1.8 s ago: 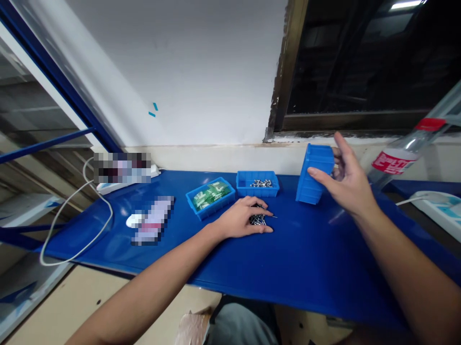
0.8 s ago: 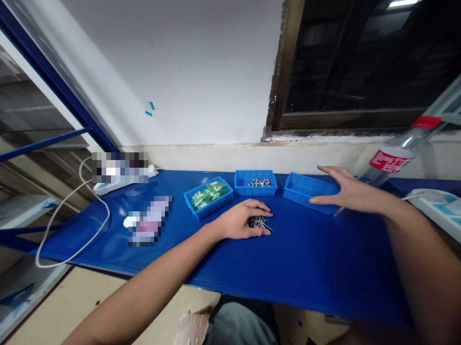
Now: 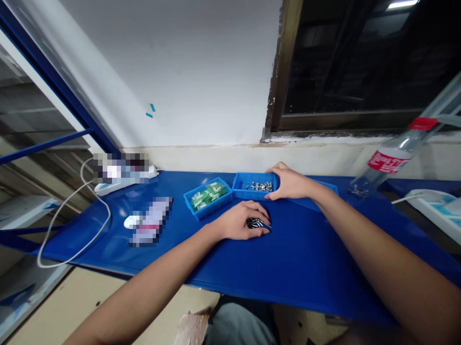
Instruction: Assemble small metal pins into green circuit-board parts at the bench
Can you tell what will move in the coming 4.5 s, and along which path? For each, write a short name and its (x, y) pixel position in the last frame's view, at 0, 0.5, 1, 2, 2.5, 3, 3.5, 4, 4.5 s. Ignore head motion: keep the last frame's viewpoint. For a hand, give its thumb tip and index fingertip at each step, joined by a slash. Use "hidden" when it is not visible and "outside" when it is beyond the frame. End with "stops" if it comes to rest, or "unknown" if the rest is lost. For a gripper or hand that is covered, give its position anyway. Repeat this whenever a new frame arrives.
blue plastic bin: (255, 186) (282, 186) (305, 201) (260, 199) (294, 181) (276, 180) (262, 173) (259, 181) (258, 181)
batch of short metal pins: (261, 186) (285, 185) (309, 199) (260, 224) (261, 220) stops
left hand: (269, 234)/(274, 229) (271, 238)/(262, 232) (273, 239)/(272, 205) (274, 244)/(277, 207) (274, 246)/(278, 212) (276, 240)/(274, 201) (262, 202)/(242, 169) (248, 199)/(246, 188) (236, 191)/(240, 186)
right hand: (267, 199)/(263, 174) (298, 201)/(288, 169) (328, 210)/(310, 173) (256, 215)/(272, 159) (305, 171)/(305, 138) (285, 172)/(285, 156) (278, 188)/(273, 187) (277, 191)/(269, 186) (282, 191)/(275, 182)

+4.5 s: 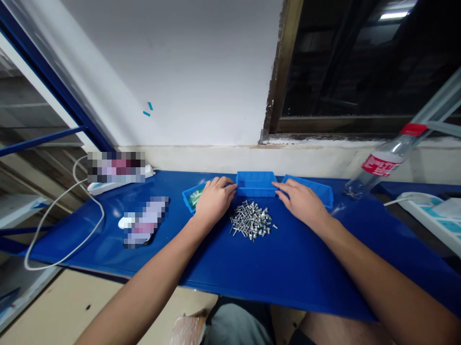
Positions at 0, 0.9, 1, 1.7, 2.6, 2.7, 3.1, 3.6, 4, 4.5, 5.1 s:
blue plastic bin: (198, 197) (210, 192) (210, 192) (205, 184) (212, 186) (213, 186) (215, 186) (207, 187) (216, 192) (221, 194) (221, 194)
bunch of bagged green circuit boards: (197, 196) (210, 190) (210, 190) (202, 184) (236, 169) (249, 169) (277, 190) (274, 201) (273, 201) (268, 213) (271, 229)
small bagged green circuit board: hidden hidden hidden hidden (210, 196) (208, 193) (219, 208) (221, 215) stops
left hand: (234, 192)/(238, 187) (211, 203)/(201, 171) (211, 204)/(201, 170) (207, 199)/(214, 174) (209, 202)/(208, 169) (206, 201)/(215, 177) (201, 203)/(224, 191) (207, 200)/(199, 171) (218, 205)/(213, 184) (233, 203)/(234, 189) (271, 236)/(271, 229)
right hand: (279, 192)/(272, 183) (252, 194)/(248, 176) (238, 195)/(235, 177) (207, 185)/(207, 183) (226, 181)/(237, 165) (240, 183)/(249, 166) (273, 202)/(275, 184) (277, 214)/(271, 194) (274, 213)/(268, 186) (272, 228)/(260, 187) (284, 197)/(278, 189)

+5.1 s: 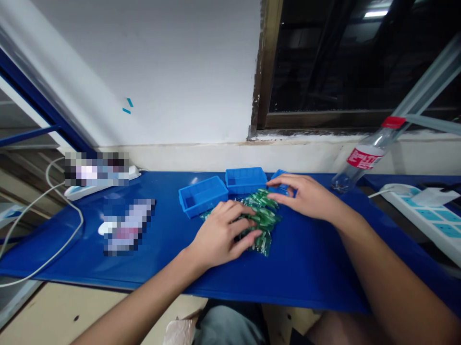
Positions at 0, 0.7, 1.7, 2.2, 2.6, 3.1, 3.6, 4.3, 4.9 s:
blue plastic bin: (246, 179) (244, 181) (242, 188) (229, 194) stops
blue plastic bin: (203, 196) (197, 194) (188, 195) (171, 204) stops
small bagged green circuit board: hidden hidden hidden hidden hidden (245, 200) (244, 187) (243, 186) (249, 188)
left hand: (258, 235)/(259, 227) (230, 193)/(232, 191) (231, 195)/(235, 189) (236, 183)/(241, 182) (241, 195)/(247, 194) (240, 196)/(249, 190) (243, 192)/(243, 175) (242, 191)/(243, 185) (241, 194)/(250, 187)
right hand: (271, 195)/(266, 186) (269, 191)/(263, 184) (268, 187)/(265, 185) (236, 226)/(240, 217) (238, 223)/(240, 219) (248, 194)/(246, 198) (247, 190)/(250, 179) (246, 193)/(249, 183) (253, 181)/(253, 182)

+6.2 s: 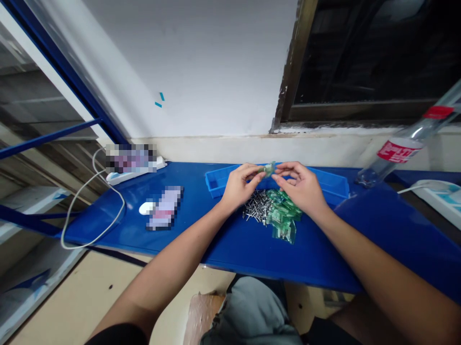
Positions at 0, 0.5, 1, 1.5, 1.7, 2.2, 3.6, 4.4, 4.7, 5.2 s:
small bagged green circuit board: (269, 170) (269, 176) (267, 171) (233, 161) hidden hidden (228, 180) stops
small bagged green circuit board: hidden hidden hidden hidden hidden hidden (274, 181) (270, 176) (269, 172) (266, 172)
left hand: (265, 175)/(267, 171) (261, 176)/(267, 177) (274, 183)/(274, 173) (233, 166)/(237, 154) (234, 168)/(236, 170) (253, 175)/(260, 173) (271, 189)/(275, 173) (266, 176)/(274, 171) (265, 174)/(264, 172) (274, 184)/(273, 173)
right hand: (273, 178)/(276, 169) (276, 178)/(274, 174) (278, 178)/(272, 180) (274, 187)/(264, 190) (272, 189)/(263, 192) (257, 211)/(261, 206) (276, 177)/(281, 168) (278, 181)/(275, 177) (282, 173)/(276, 168) (275, 176)/(272, 171)

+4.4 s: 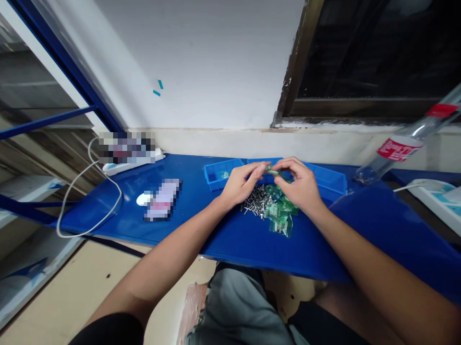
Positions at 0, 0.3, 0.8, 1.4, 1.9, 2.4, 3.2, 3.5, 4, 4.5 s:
small bagged green circuit board: (269, 170) (268, 166) (265, 166) (261, 169) (260, 167) (265, 161) (235, 169) (226, 172) stops
left hand: (265, 169)/(273, 165) (264, 169)/(263, 166) (272, 178)/(272, 167) (258, 171)/(258, 162) (256, 169)/(258, 165) (252, 170)/(261, 169) (235, 163)/(238, 154) (269, 186)/(279, 180) (273, 189)/(282, 183) (269, 179)/(273, 164)
right hand: (276, 176)/(274, 172) (281, 168)/(276, 163) (273, 171)/(271, 165) (268, 174)/(269, 169) (271, 174)/(268, 173) (277, 173)/(267, 173) (266, 183)/(260, 179) (266, 193)/(262, 194) (271, 188)/(267, 195) (278, 170)/(276, 166)

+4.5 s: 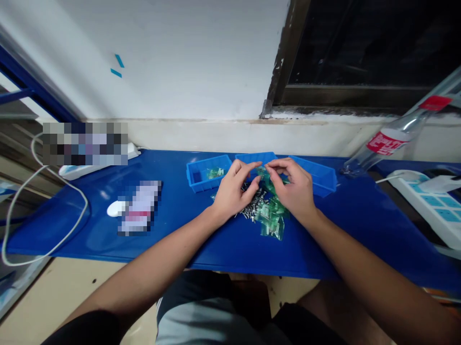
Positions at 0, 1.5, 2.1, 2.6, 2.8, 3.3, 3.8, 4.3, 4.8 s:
small bagged green circuit board: (264, 174) (263, 168) (260, 165) (259, 166) (254, 170) (261, 166) (240, 165) hidden hidden
left hand: (260, 181)/(264, 165) (254, 173)/(256, 158) (251, 171)/(254, 166) (258, 176)/(262, 170) (257, 175)/(260, 169) (250, 175)/(261, 175) (242, 169)/(238, 163) (223, 164)/(220, 170) (241, 171)/(241, 170)
right hand: (270, 171)/(268, 167) (266, 172)/(270, 168) (271, 168)/(267, 159) (267, 172)/(265, 169) (264, 174)/(267, 160) (270, 172)/(267, 173) (274, 170)/(266, 166) (269, 174)/(262, 170) (261, 186)/(246, 184)

